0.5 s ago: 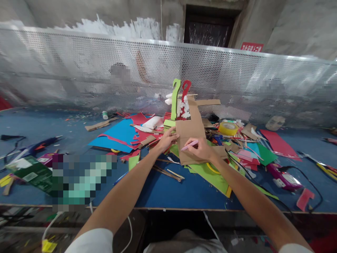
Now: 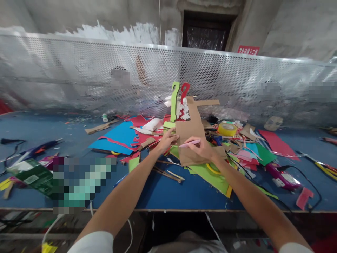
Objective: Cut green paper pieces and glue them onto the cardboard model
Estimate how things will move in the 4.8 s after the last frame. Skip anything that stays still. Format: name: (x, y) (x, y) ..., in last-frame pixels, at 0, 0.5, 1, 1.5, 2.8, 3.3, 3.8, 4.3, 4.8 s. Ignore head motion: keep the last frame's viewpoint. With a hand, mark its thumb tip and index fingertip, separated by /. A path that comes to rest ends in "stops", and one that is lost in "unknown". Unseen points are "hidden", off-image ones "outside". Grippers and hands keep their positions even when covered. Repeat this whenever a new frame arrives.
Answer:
brown cardboard cutout: (190, 134) (179, 117) (177, 118) (166, 116) (175, 120) (167, 118) (162, 116) stops
pink pen: (190, 143) (225, 117) (210, 129) hidden (194, 145) (194, 145) (194, 145) hidden hidden
yellow-handled scissors: (212, 167) (212, 167) (212, 167) (212, 167) (212, 167) (214, 162) (219, 149) (206, 153) (203, 152)
left hand: (181, 138)/(179, 131) (173, 128)/(167, 122) (179, 133)/(177, 128) (173, 128)/(173, 128) (181, 135)/(180, 135) (177, 130)/(176, 131) (175, 126)/(176, 128) (176, 123)/(178, 126) (178, 125)/(180, 127)
right hand: (187, 145)/(184, 146) (211, 123)/(216, 116) (199, 130)/(206, 126) (193, 138)/(196, 139) (199, 126)/(197, 129) (210, 162)/(210, 154) (208, 148)/(212, 143) (191, 147)/(196, 150) (190, 146)/(196, 149)

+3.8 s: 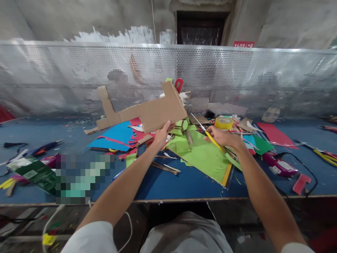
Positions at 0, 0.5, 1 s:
yellow-handled scissors: (210, 137) (193, 138) (192, 138)
right hand: (203, 140)/(208, 135) (185, 139)/(191, 142) (184, 138)/(191, 142)

